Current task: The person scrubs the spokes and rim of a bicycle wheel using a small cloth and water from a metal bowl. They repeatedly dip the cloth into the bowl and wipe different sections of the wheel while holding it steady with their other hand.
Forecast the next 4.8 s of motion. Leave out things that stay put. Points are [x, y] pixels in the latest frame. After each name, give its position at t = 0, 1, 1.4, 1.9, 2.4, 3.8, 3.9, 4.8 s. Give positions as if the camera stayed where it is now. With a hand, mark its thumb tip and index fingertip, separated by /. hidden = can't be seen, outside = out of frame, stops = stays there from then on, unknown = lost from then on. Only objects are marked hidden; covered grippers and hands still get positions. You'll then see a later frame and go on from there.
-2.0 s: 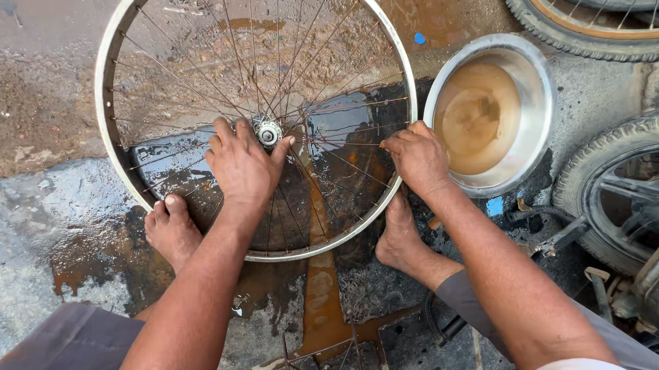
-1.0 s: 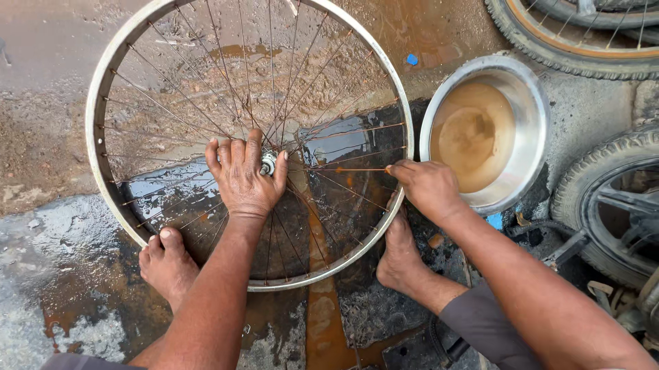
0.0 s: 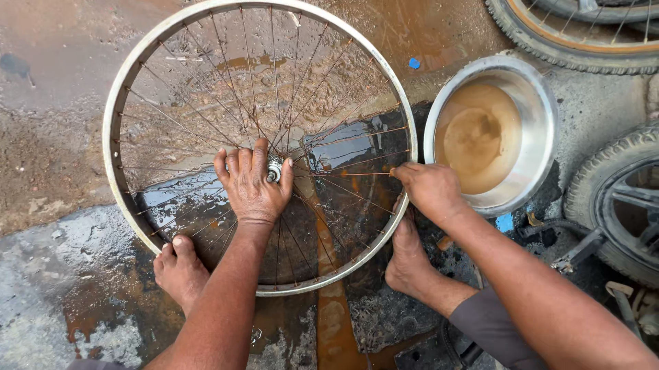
small rust-stained scrubbing cloth: [393, 173] [357, 171] [357, 172] [327, 171] [365, 169] [336, 171] [331, 173] [357, 168]
right hand: [402, 179]/[395, 175] [378, 168]/[378, 151] [361, 169]/[360, 164] [329, 172]/[328, 171] [368, 172]/[371, 168] [341, 171]/[339, 171] [336, 176]/[334, 175] [365, 177]/[360, 172]

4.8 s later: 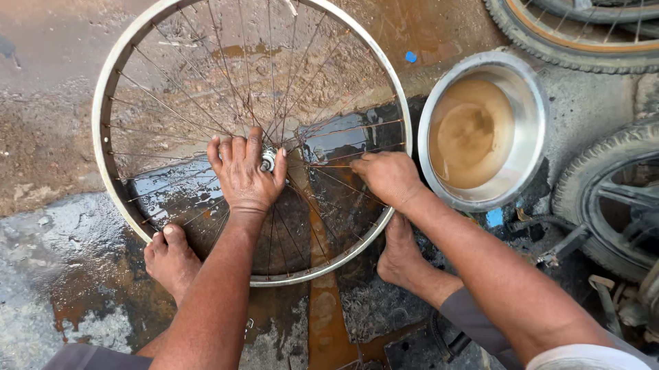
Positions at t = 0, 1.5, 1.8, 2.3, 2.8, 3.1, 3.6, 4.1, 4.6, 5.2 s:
silver spoked bicycle wheel: [258, 142] [287, 163] [289, 167] [289, 164] [292, 165] [282, 166] [284, 170] [284, 170] [287, 165] [287, 166]
small rust-stained scrubbing cloth: [354, 164] [397, 202] [399, 210] [392, 201] [396, 202] [377, 193] [400, 203] [381, 199] [396, 199] [386, 197]
left hand: [282, 151]/[257, 130] [318, 199]/[285, 152] [317, 198]/[281, 148] [316, 199]/[283, 157] stops
right hand: [363, 173]/[357, 168] [404, 213]/[402, 206] [404, 219]/[401, 208] [397, 215]/[390, 199] [399, 215]/[390, 197] [390, 211]/[380, 194] [407, 215]/[406, 213] [390, 207]/[387, 203] [402, 209]/[404, 214] [389, 203]/[391, 203]

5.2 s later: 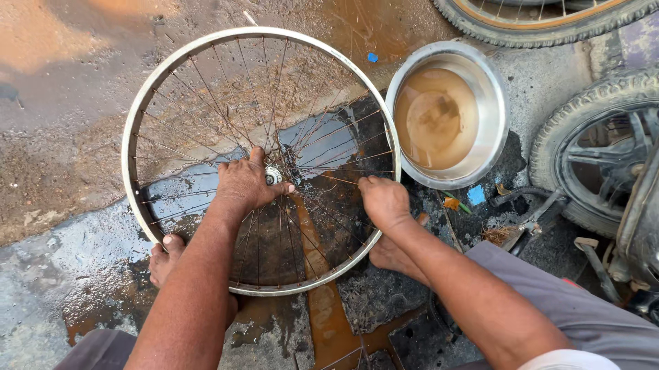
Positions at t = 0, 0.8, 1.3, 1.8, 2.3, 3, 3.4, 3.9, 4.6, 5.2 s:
silver spoked bicycle wheel: [266, 166] [265, 164] [265, 160] [270, 166] [264, 163] [266, 164] [267, 164] [267, 164] [267, 167] [274, 154]
small rust-stained scrubbing cloth: [361, 183] [370, 186] [343, 178] [320, 178] [322, 174] [320, 177] [319, 175] [375, 187] [431, 130] hidden
left hand: [294, 192]/[260, 163] [293, 191]/[260, 161] [295, 190]/[259, 160] [293, 191]/[259, 161] [294, 192]/[259, 164] [294, 192]/[260, 162] [295, 191]/[261, 160] [297, 185]/[261, 158] [282, 179]/[235, 161] [380, 162]/[371, 112]
right hand: [365, 189]/[368, 188] [373, 190]/[372, 189] [348, 184]/[349, 184] [331, 187]/[325, 180] [338, 189]/[327, 172] [326, 186]/[320, 177] [330, 188]/[323, 179] [382, 192]/[374, 178] [430, 133]/[430, 131] [403, 115]/[399, 113]

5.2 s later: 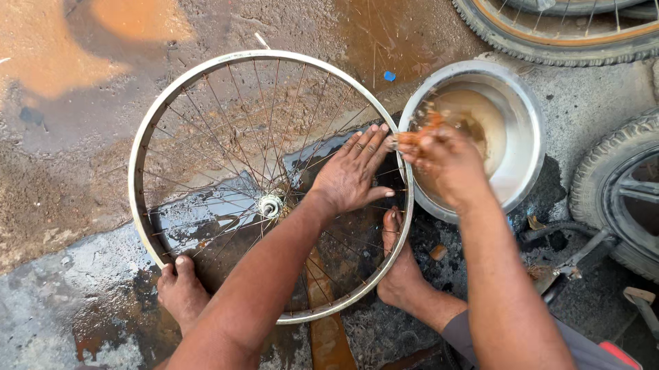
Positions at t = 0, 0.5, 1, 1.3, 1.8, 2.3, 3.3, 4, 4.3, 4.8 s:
silver spoked bicycle wheel: [271, 191] [281, 190] [285, 203] stops
left hand: [394, 192]/[388, 138] [329, 192]/[317, 169] [322, 91]/[337, 98] [316, 163]/[310, 150] [305, 81]/[310, 67] [286, 150]/[281, 152] [277, 112]/[282, 118] [290, 234]/[295, 171] [292, 137]/[297, 101] [297, 187]/[284, 151]
right hand: [425, 141]/[421, 138] [466, 150]/[461, 149] [448, 105]/[448, 107] [464, 134]/[459, 134] [450, 106]/[450, 105] [308, 153]/[308, 157] [300, 127]/[302, 129] [354, 139]/[350, 143] [358, 106]/[355, 106] [492, 166]/[495, 161]

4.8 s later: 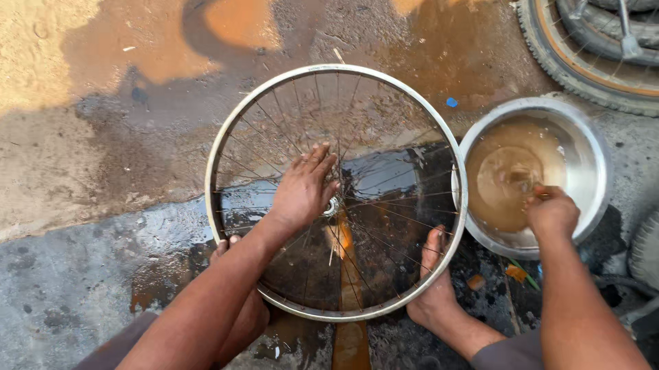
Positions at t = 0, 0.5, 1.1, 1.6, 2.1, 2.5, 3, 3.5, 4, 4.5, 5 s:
silver spoked bicycle wheel: [336, 196] [320, 198] [306, 180] [303, 175] [308, 177] [310, 178] [320, 203] [324, 219] [352, 254] outside outside
small rust-stained scrubbing cloth: [531, 191] [436, 203] [427, 185] [438, 184] [421, 187] [436, 181] [457, 182] [497, 171] [344, 220] [325, 232] [284, 301]
left hand: [338, 187]/[332, 152] [340, 198]/[309, 166] [335, 188]/[310, 164] [336, 187]/[310, 162] [337, 187]/[312, 164] [338, 188]/[315, 164] [335, 188]/[314, 179] [298, 197]/[285, 188] [285, 218]/[275, 189] outside/[120, 308] [214, 355]/[163, 316]
right hand: [534, 201]/[538, 197] [434, 209]/[430, 201] [437, 199]/[427, 184] [444, 189]/[431, 184] [427, 193]/[416, 188] [448, 186]/[436, 178] [449, 191]/[453, 180] [489, 184]/[491, 170] [357, 220]/[356, 215] [323, 242]/[320, 233] [301, 309]/[278, 309]

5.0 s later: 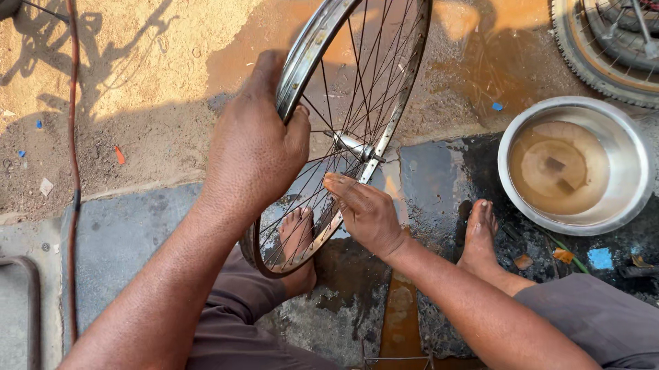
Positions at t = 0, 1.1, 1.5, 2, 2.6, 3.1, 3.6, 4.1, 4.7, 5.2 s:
silver spoked bicycle wheel: [345, 139] [359, 137] [360, 143] [362, 150] [374, 146] [378, 146] [377, 149] [348, 147] [359, 142] [356, 156]
small rust-stained scrubbing cloth: [329, 183] [320, 196] [291, 222] hidden hidden [336, 200] [350, 192] [367, 169] [348, 164] hidden
left hand: [298, 114]/[285, 65] [289, 121]/[274, 76] [344, 111]/[300, 86] [330, 117]/[304, 92] [338, 118]/[314, 96] [337, 120]/[315, 91] [339, 118]/[317, 94] [326, 103]/[295, 76] [306, 111]/[291, 87] [320, 124]/[302, 104]
right hand: [341, 198]/[325, 184] [333, 203]/[316, 185] [301, 239]/[293, 232] [304, 244]/[291, 235] [313, 224]/[303, 224] [337, 197]/[330, 196] [354, 196]/[346, 189] [378, 169]/[374, 161] [353, 174]/[348, 160] [331, 173]/[324, 164]

